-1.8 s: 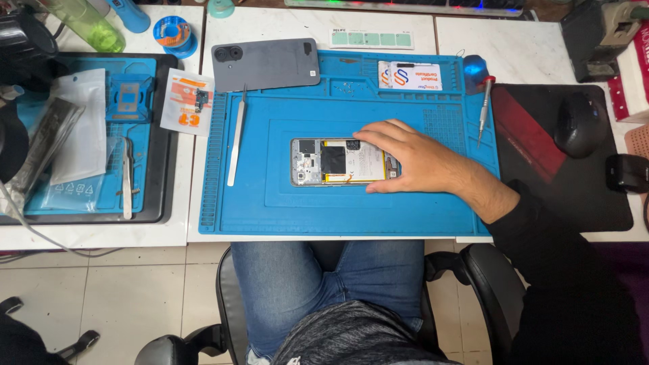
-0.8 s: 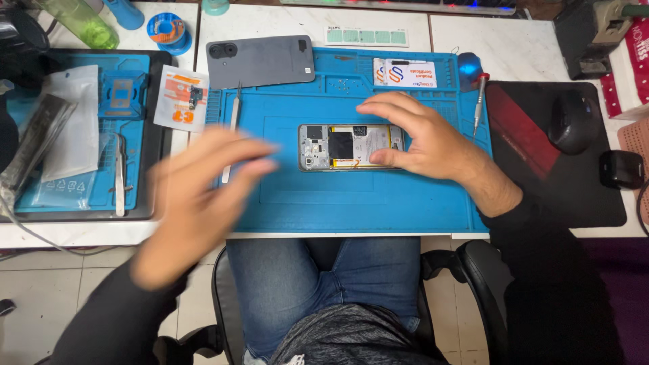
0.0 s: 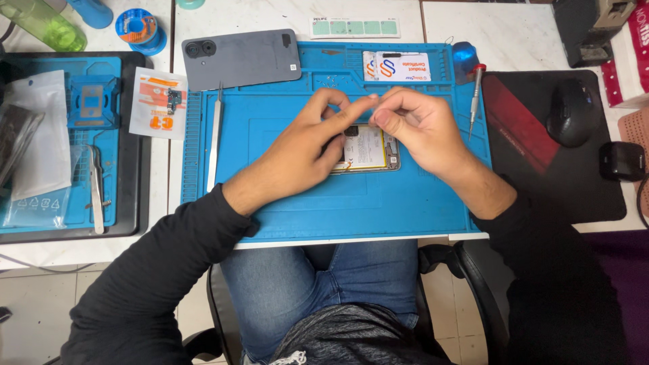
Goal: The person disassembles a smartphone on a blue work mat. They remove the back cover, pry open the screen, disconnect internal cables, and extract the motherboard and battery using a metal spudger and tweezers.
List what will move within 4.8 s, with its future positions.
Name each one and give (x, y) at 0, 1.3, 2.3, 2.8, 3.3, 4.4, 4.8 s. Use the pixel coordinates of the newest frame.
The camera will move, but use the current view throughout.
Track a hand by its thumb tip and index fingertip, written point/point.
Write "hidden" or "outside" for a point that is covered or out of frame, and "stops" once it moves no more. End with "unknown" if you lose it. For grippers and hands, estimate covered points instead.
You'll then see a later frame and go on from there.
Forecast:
smartphone without back cover: (355, 148) (336, 120) stops
left hand: (343, 146)/(369, 100) (324, 94)/(319, 75) (347, 116)/(340, 110) (320, 92)/(329, 73) (332, 103)/(330, 77) (340, 101)/(328, 78) (341, 102)/(325, 73)
right hand: (379, 117)/(374, 118) (362, 111)/(361, 117) (363, 119)/(360, 110) (363, 118)/(358, 115) (359, 116)/(356, 112) (355, 112)/(352, 110) (353, 115)/(353, 97)

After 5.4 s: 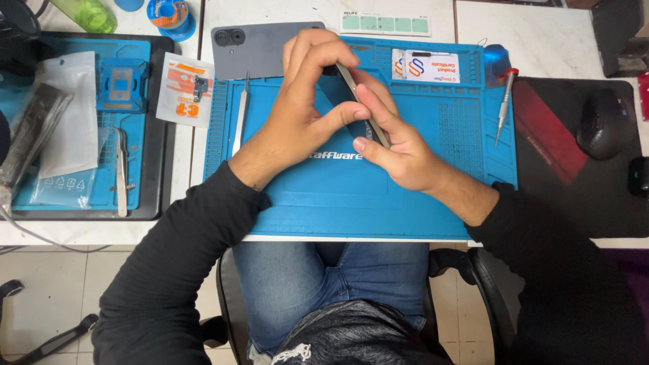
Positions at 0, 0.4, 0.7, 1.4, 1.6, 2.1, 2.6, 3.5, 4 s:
smartphone without back cover: (357, 105) (357, 103) (396, 71) (378, 69) (380, 80) (400, 75) (314, 40) (370, 68) (437, 79)
red-capped precision screwdriver: (505, 103) (505, 103) (505, 103) (516, 101) (539, 106) (565, 122) stops
straight metal tweezers: (241, 119) (241, 119) (241, 119) (241, 119) (241, 119) (241, 119) (238, 171) (557, 83) (553, 124)
left hand: (371, 116)/(352, 66) (369, 112)/(348, 53) (369, 108)/(341, 35) (351, 117)/(348, 89) (353, 128)/(351, 101) (367, 125)/(362, 93) (287, 63)/(263, 24) (345, 123)/(340, 92) (389, 143)/(393, 112)
right hand: (358, 146)/(356, 89) (359, 140)/(357, 83) (410, 92)/(429, 29) (506, 103)/(520, 64) (524, 108)/(536, 67) (431, 81)/(427, 62) (196, 102)/(184, 85) (531, 98)/(549, 87) (465, 49)/(449, 35)

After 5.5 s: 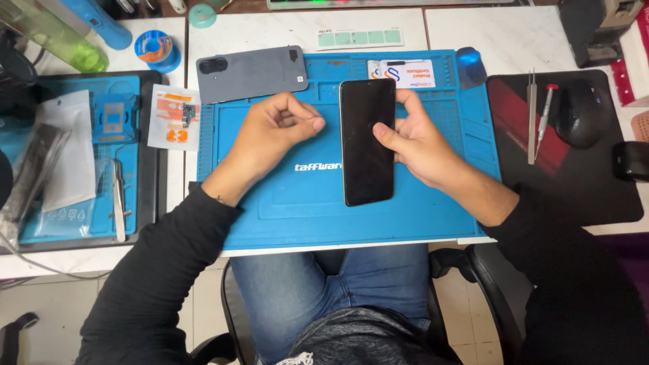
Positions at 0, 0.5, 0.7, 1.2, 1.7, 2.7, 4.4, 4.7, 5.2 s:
smartphone without back cover: (367, 141) (374, 148) (375, 148) (375, 146) (371, 148) (372, 140) (354, 161) (365, 143) (376, 143)
left hand: (317, 123)/(310, 122) (328, 121)/(324, 122) (330, 121)/(327, 124) (330, 121)/(326, 123) (330, 123)/(326, 129) (316, 88)/(316, 93) (417, 37)/(401, 31) (310, 87)/(321, 73) (336, 105)/(342, 94)
right hand: (380, 126)/(382, 100) (384, 133)/(385, 103) (384, 132)/(385, 101) (383, 135)/(389, 92) (378, 140)/(392, 81) (378, 126)/(384, 86) (356, 145)/(366, 104) (373, 129)/(380, 86) (384, 131)/(389, 85)

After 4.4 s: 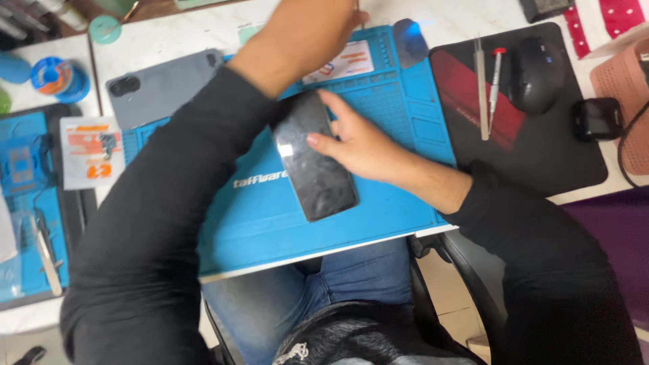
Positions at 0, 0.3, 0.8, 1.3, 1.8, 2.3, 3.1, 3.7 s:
smartphone without back cover: (314, 156) (322, 136) (334, 134) (332, 136) (333, 133) (335, 133) (365, 85) (367, 85)
left hand: (352, 15)/(335, 10) (247, 89)/(255, 72) (281, 103)/(286, 89) (280, 102)/(287, 89) (279, 99)/(288, 89) (286, 96)/(289, 95) (286, 82)/(280, 80) (285, 102)/(278, 97)
right hand: (312, 140)/(317, 94) (325, 122)/(326, 73) (336, 122)/(334, 71) (332, 123)/(333, 71) (334, 120)/(335, 72) (335, 118)/(336, 73) (371, 72)/(380, 20) (371, 71)/(381, 19)

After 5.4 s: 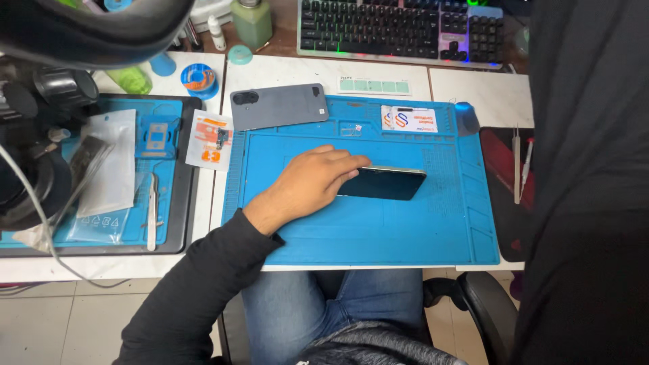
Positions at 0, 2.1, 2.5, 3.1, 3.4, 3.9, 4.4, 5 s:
smartphone without back cover: (373, 182) (357, 180) (357, 180) (355, 157) (357, 170) stops
small thin metal pry blade: hidden hidden hidden (433, 134) (424, 145) (431, 145) (410, 154) (404, 166)

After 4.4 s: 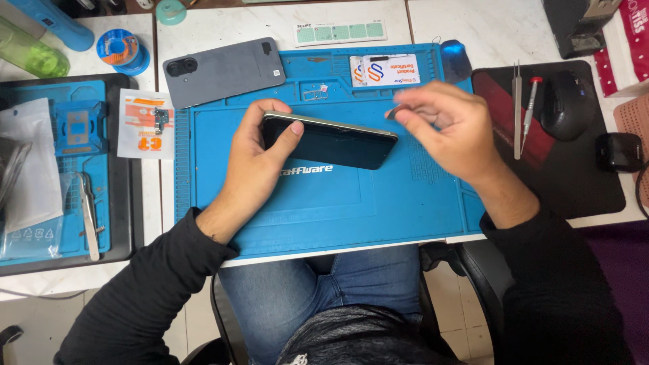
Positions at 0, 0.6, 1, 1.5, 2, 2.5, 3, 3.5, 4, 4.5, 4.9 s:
smartphone without back cover: (331, 141) (327, 143) (327, 144) (327, 145) (337, 149) (338, 154) (354, 140) (357, 114) (346, 114) (346, 114) (352, 126)
small thin metal pry blade: (391, 114) (385, 128) (379, 126) (365, 128) (347, 132) (326, 137) (365, 101) (395, 108) (385, 116) (379, 117) (393, 118)
left hand: (301, 127)/(290, 115) (299, 129)/(287, 121) (299, 129)/(286, 126) (302, 129)/(289, 128) (323, 147)/(304, 128) (333, 153)/(317, 127) (340, 134)/(321, 94) (353, 121)/(350, 97) (369, 128)/(332, 92) (375, 129)/(334, 104) (378, 138)/(336, 112)
right hand: (402, 117)/(402, 94) (393, 128)/(387, 119) (389, 128)/(383, 117) (367, 136)/(373, 137) (353, 138)/(358, 140) (334, 138)/(336, 138) (366, 110)/(372, 105) (393, 119)/(410, 113) (395, 119)/(408, 110) (382, 117)/(399, 123) (407, 116)/(425, 110)

